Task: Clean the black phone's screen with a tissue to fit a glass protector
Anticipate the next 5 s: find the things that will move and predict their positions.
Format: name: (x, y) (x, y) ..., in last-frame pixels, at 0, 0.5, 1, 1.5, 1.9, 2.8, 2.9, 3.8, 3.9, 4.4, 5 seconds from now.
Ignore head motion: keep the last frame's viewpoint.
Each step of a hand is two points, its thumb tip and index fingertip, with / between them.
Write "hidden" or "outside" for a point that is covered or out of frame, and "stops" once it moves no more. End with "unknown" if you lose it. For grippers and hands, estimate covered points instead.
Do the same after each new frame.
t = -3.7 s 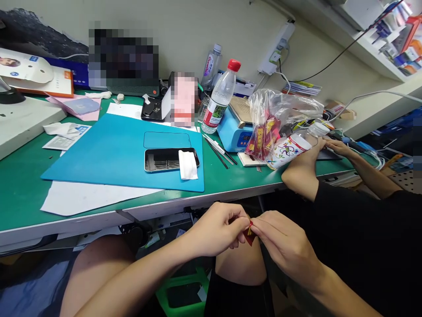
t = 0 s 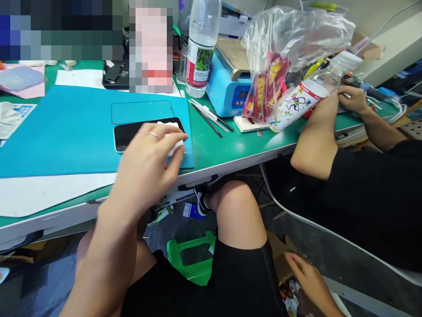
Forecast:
white tissue: (174, 139) (115, 126) (138, 119) (174, 115) (122, 118) (121, 122) (127, 120) (165, 119) (164, 116) (136, 118) (118, 140)
left hand: (185, 144)/(190, 137) (150, 146)/(137, 127) (177, 141)/(161, 125) (218, 144)/(192, 123) (160, 137)/(142, 119) (155, 137)/(140, 121) (161, 137)/(146, 121) (198, 146)/(184, 124) (194, 140)/(184, 122) (160, 137)/(155, 121) (149, 165)/(139, 141)
right hand: (287, 255)/(280, 258) (205, 115)/(182, 109) (158, 78)/(155, 82) (164, 80)/(154, 82) (156, 88)/(148, 89) (188, 132)/(188, 115) (188, 134)/(185, 118) (174, 92)/(186, 114) (174, 89)/(187, 114) (178, 82)/(189, 115) (173, 83)/(188, 115)

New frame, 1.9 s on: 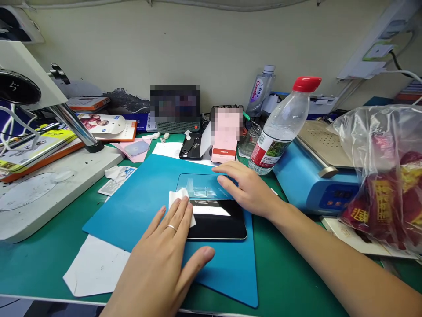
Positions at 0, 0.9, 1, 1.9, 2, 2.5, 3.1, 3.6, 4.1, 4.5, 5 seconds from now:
white tissue: (181, 203) (178, 201) (184, 200) (219, 203) (220, 202) (192, 201) (170, 218) (209, 214) (217, 204) (165, 196) (154, 209)
left hand: (213, 244)/(197, 203) (206, 235)/(194, 201) (212, 238)/(200, 203) (260, 268)/(240, 215) (256, 259)/(241, 215) (211, 236)/(209, 205) (190, 266)/(188, 227) (237, 294)/(228, 231) (247, 260)/(229, 211) (175, 229)/(176, 200) (144, 205)/(149, 214)
right hand: (218, 177)/(210, 172) (246, 236)/(247, 208) (245, 238)/(243, 207) (244, 209)/(245, 208) (245, 205)/(246, 207) (250, 198)/(249, 209) (243, 194)/(247, 208) (245, 189)/(245, 211) (246, 189)/(245, 211) (226, 188)/(223, 181) (226, 195)/(219, 169)

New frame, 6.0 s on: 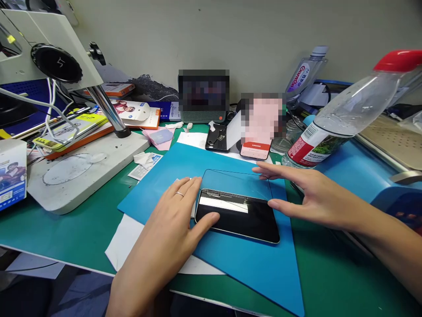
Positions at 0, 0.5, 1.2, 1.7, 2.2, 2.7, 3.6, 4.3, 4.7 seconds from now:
white tissue: (193, 210) (193, 210) (193, 210) (193, 210) (193, 210) (193, 210) (193, 210) (193, 210) (185, 197)
glass screen protector: (236, 187) (236, 204) (236, 213) stops
left hand: (213, 207)/(203, 177) (212, 220)/(204, 180) (209, 217)/(205, 182) (213, 219)/(206, 188) (214, 220)/(208, 189) (214, 220)/(208, 190) (212, 224)/(210, 190) (197, 197)/(199, 181) (183, 198)/(186, 203)
right hand: (268, 198)/(253, 165) (274, 226)/(250, 185) (274, 240)/(245, 195) (275, 244)/(243, 197) (275, 245)/(244, 198) (274, 246)/(243, 199) (276, 244)/(243, 195) (271, 199)/(248, 186) (265, 197)/(245, 186)

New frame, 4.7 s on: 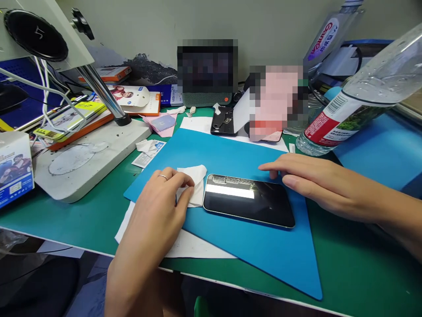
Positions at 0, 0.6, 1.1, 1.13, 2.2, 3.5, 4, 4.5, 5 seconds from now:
white tissue: (193, 184) (193, 184) (204, 183) (204, 183) (182, 183) (177, 182) stops
left hand: (190, 185)/(193, 190) (194, 187)/(192, 195) (208, 188)/(210, 194) (209, 188)/(211, 195) (167, 175)/(162, 184) (227, 213)/(219, 177) (227, 211)/(220, 178) (228, 210)/(223, 184) (229, 211)/(222, 178)
right hand: (281, 181)/(256, 171) (276, 179)/(256, 173) (275, 180)/(256, 173) (275, 180)/(255, 173) (296, 232)/(258, 178) (293, 234)/(255, 181) stops

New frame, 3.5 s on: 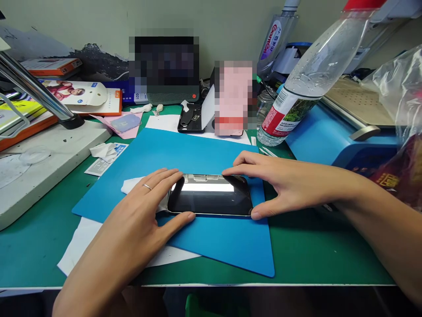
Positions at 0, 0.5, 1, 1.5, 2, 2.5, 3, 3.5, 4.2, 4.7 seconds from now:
glass screen protector: (210, 195) (210, 194) (210, 194) (210, 194) (211, 194) (211, 190) (209, 180) (209, 166) (210, 191) (210, 193)
left hand: (191, 209)/(184, 174) (192, 207)/(184, 174) (192, 206)/(189, 180) (193, 207)/(188, 175) (192, 207)/(189, 180) (190, 200)/(191, 181) (178, 188)/(183, 168) (186, 198)/(166, 148) (188, 201)/(179, 167) (192, 203)/(180, 177)
right hand: (251, 218)/(221, 174) (250, 220)/(219, 174) (250, 220)/(218, 173) (249, 221)/(219, 174) (248, 216)/(222, 178) (247, 219)/(218, 168) (242, 170)/(222, 161) (239, 162)/(221, 147) (244, 217)/(216, 169) (244, 215)/(216, 172)

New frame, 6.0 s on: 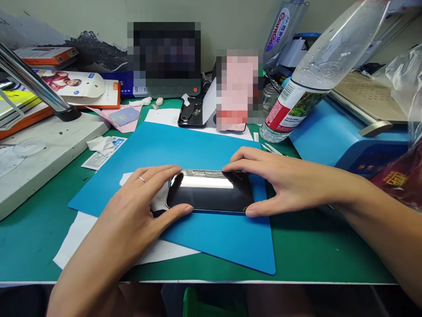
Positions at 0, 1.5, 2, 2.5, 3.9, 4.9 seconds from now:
white tissue: (156, 195) (156, 195) (156, 195) (156, 195) (239, 192) (174, 185)
left hand: (192, 199)/(183, 171) (187, 200)/(181, 166) (189, 200)/(186, 170) (154, 190)/(155, 179) (229, 206)/(237, 209) (175, 198)/(188, 186)
right hand: (244, 215)/(220, 173) (289, 173)/(219, 163) (296, 172)/(220, 166) (297, 174)/(219, 163) (269, 178)/(215, 166) (270, 174)/(216, 167)

